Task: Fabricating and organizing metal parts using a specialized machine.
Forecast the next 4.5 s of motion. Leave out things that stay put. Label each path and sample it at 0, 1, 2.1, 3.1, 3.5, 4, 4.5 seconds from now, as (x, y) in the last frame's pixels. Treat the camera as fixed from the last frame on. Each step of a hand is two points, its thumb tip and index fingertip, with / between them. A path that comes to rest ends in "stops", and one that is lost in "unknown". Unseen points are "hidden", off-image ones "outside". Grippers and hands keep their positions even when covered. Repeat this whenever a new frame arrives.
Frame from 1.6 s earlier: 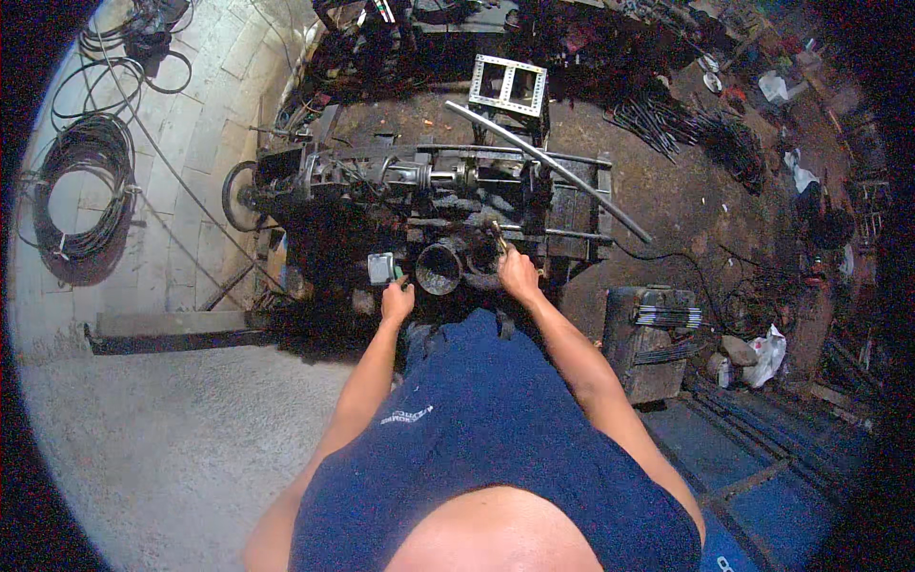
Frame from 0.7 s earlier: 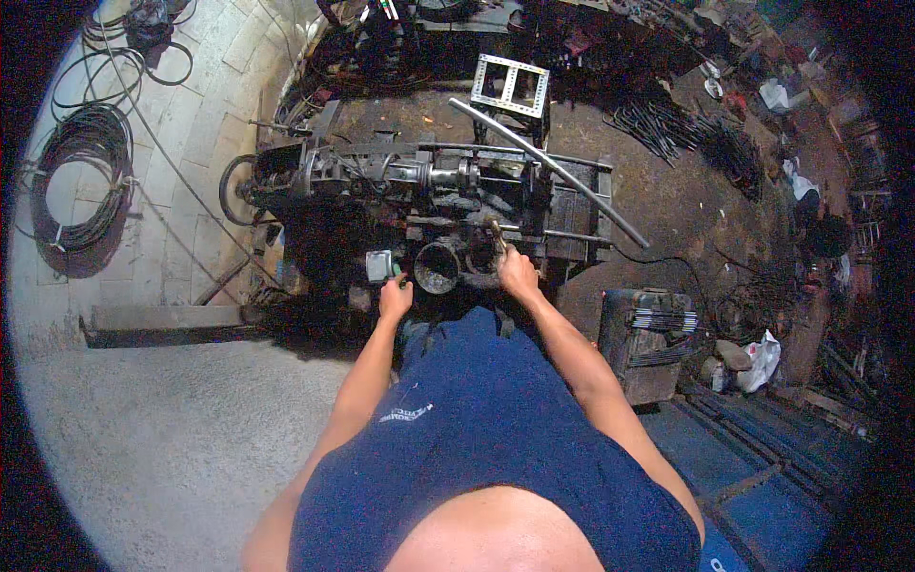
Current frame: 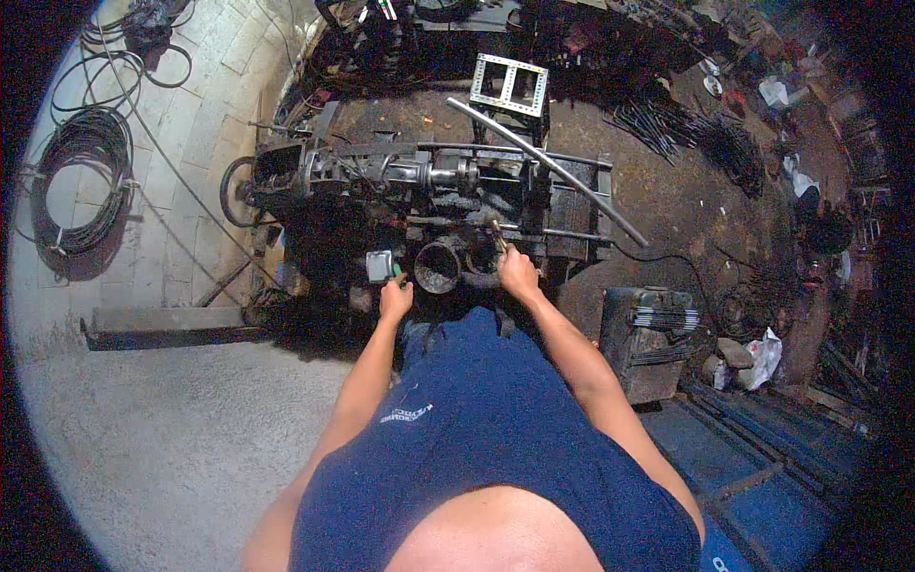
wooden-handled brush: (497, 235) (489, 223) (496, 238) (495, 237) (489, 204) (493, 237) (496, 240)
right hand: (503, 256)/(509, 253) (496, 239)/(499, 242) (503, 255)/(506, 252) (505, 256)/(507, 249) (492, 214)/(494, 217) (499, 247)/(503, 248) (504, 250)/(507, 251)

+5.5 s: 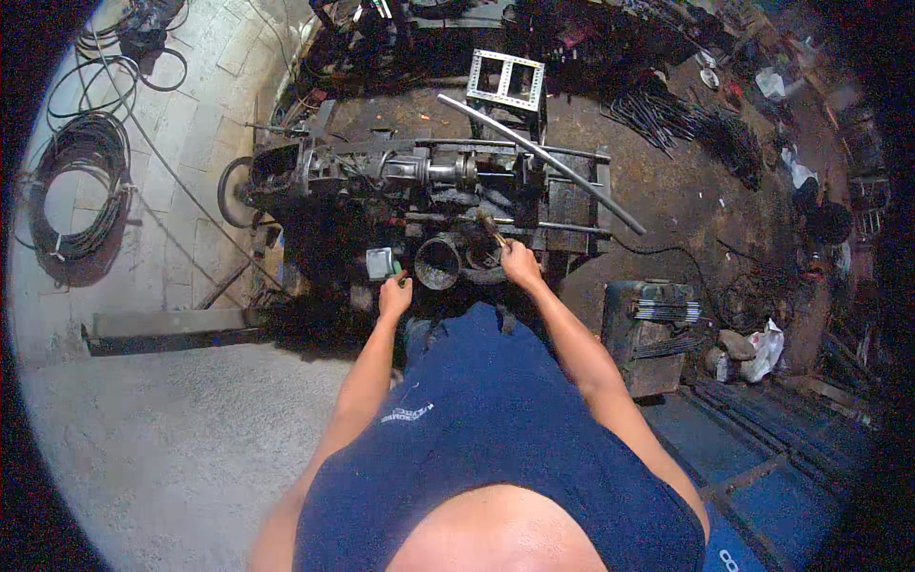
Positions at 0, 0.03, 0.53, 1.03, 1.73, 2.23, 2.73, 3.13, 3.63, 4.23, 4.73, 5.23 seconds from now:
wooden-handled brush: (496, 233) (496, 233) (496, 233) (496, 234) (496, 235) (491, 208) (488, 232) (490, 233) (492, 231) (496, 210) (491, 237) (504, 234)
right hand: (506, 246)/(508, 242) (506, 246)/(508, 242) (506, 246)/(508, 242) (505, 247)/(508, 244) (505, 247)/(507, 242) (498, 218)/(500, 222) (500, 240)/(500, 239) (502, 244)/(503, 242) (504, 243)/(505, 241) (505, 220)/(504, 218) (501, 242)/(501, 240) (515, 243)/(516, 244)

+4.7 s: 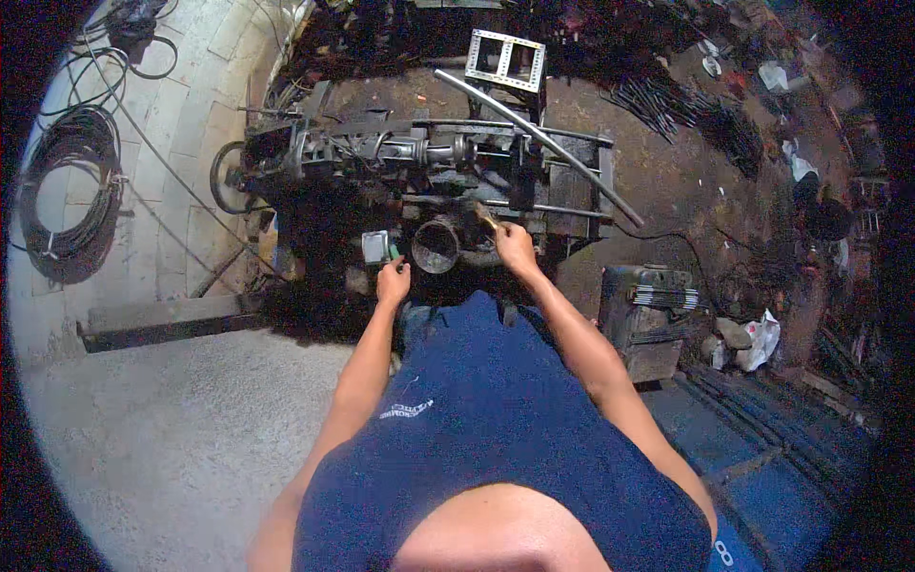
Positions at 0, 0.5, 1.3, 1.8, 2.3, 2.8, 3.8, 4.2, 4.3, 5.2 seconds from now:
wooden-handled brush: (489, 220) (503, 218) (584, 226) (589, 213) (576, 188) hidden hidden hidden hidden hidden
right hand: (500, 225)/(499, 224) (514, 227)/(514, 228) (580, 235)/(577, 234) (590, 234)/(583, 233) (518, 213)/(521, 207) (520, 113)/(536, 115) (512, 126)/(511, 104) (508, 126)/(512, 113) (509, 125)/(513, 114) (512, 122)/(528, 128)

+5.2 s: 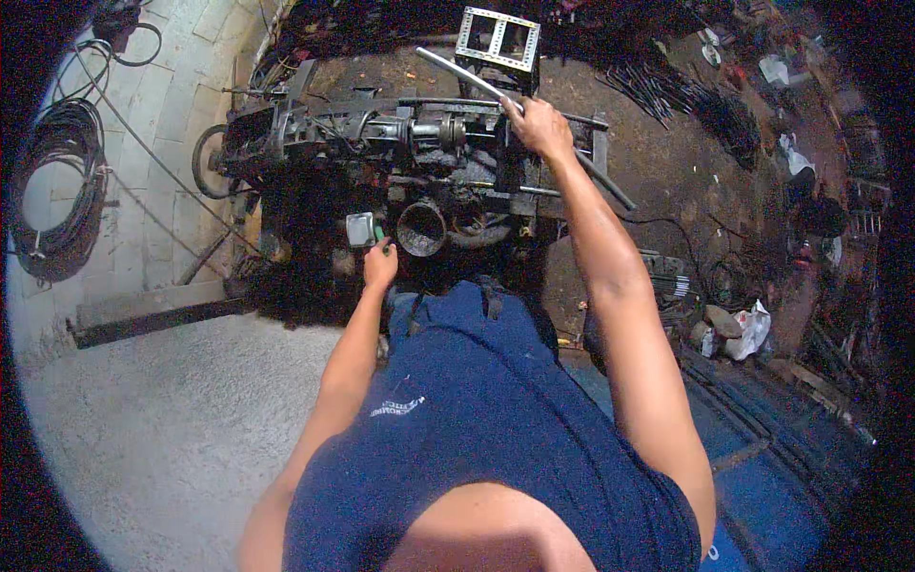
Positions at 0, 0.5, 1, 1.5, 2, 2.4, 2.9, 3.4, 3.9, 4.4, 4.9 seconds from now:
left hand: (393, 244)/(387, 238) (393, 244)/(387, 237) (393, 244)/(387, 237) (393, 244)/(387, 237) (388, 242)/(385, 252) (387, 241)/(390, 249) (386, 243)/(388, 251) (387, 241)/(389, 247) (388, 240)/(390, 249) (388, 243)/(390, 251) (396, 262)/(396, 268)

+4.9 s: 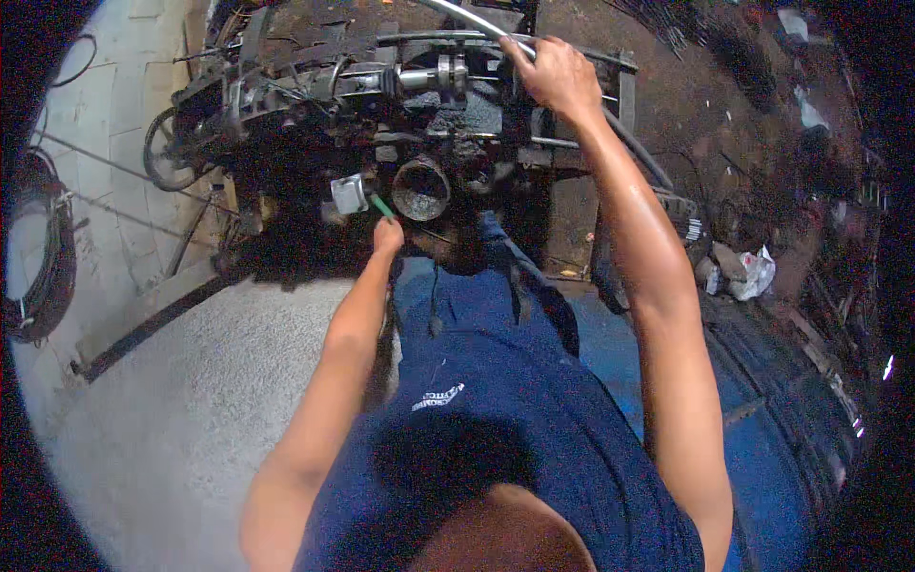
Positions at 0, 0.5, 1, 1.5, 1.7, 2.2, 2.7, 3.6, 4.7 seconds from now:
long steel handle bar: (550, 69) (548, 48) stops
long screwdriver: hidden hidden (570, 165) (549, 221) (505, 196) (249, 130) (253, 128) (214, 107) (247, 100)
spoked pulley wheel: (174, 149) (174, 149) (174, 149) (174, 149) (174, 149) (174, 149) (187, 140) (189, 132) (179, 141)
left hand: (392, 218)/(392, 224) (399, 232)/(387, 232) (433, 217)/(422, 205) (393, 199)/(386, 186) (348, 178)/(342, 163) (182, 152)/(182, 149) (172, 127)/(177, 132) (172, 118)/(180, 125) (166, 143)/(176, 143)
right hand: (502, 46)/(538, 60) (532, 177)/(538, 165) (566, 187)/(573, 177) (565, 257)/(567, 256) (524, 237)/(528, 231) (267, 156)/(285, 159) (258, 144)/(262, 157) (214, 90)/(224, 81) (251, 97)/(267, 93)

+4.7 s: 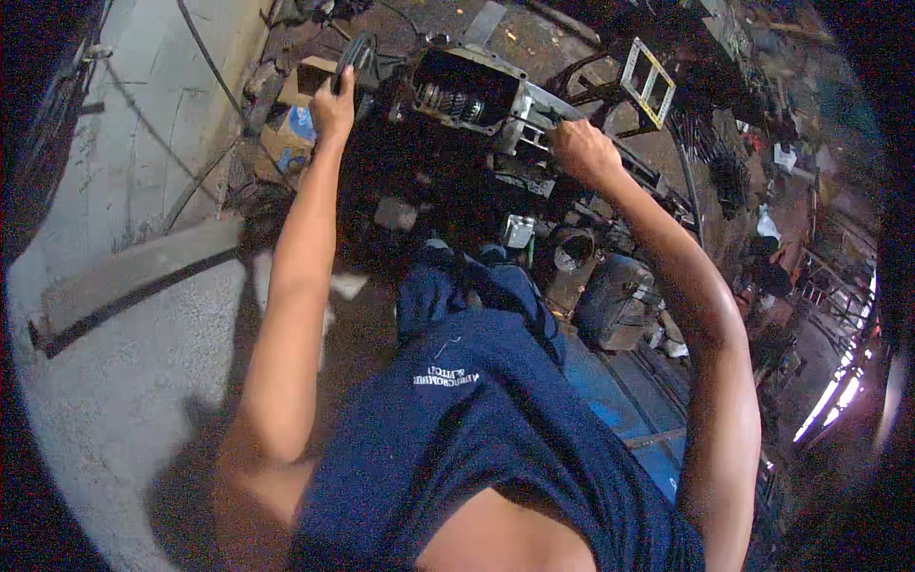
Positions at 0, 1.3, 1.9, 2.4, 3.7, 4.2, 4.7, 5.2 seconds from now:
long steel handle bar: (689, 186) (689, 186) (689, 186) (689, 186) (678, 212) stops
long screwdriver: (542, 127) (542, 115) (613, 246) (627, 270) hidden hidden hidden hidden
left hand: (350, 68)/(340, 72) (346, 78)/(335, 86) (378, 110)/(333, 96) (525, 255)/(515, 248) (520, 233)/(526, 242) (515, 229)/(519, 237) (519, 230)/(523, 235) (522, 232)/(525, 237)
right hand: (563, 137)/(570, 142) (564, 137)/(570, 144) (616, 280)/(612, 280) (621, 287)/(618, 288) (694, 209)/(687, 209) (682, 211)/(682, 206) (678, 213)/(681, 210) (681, 216)/(683, 213)

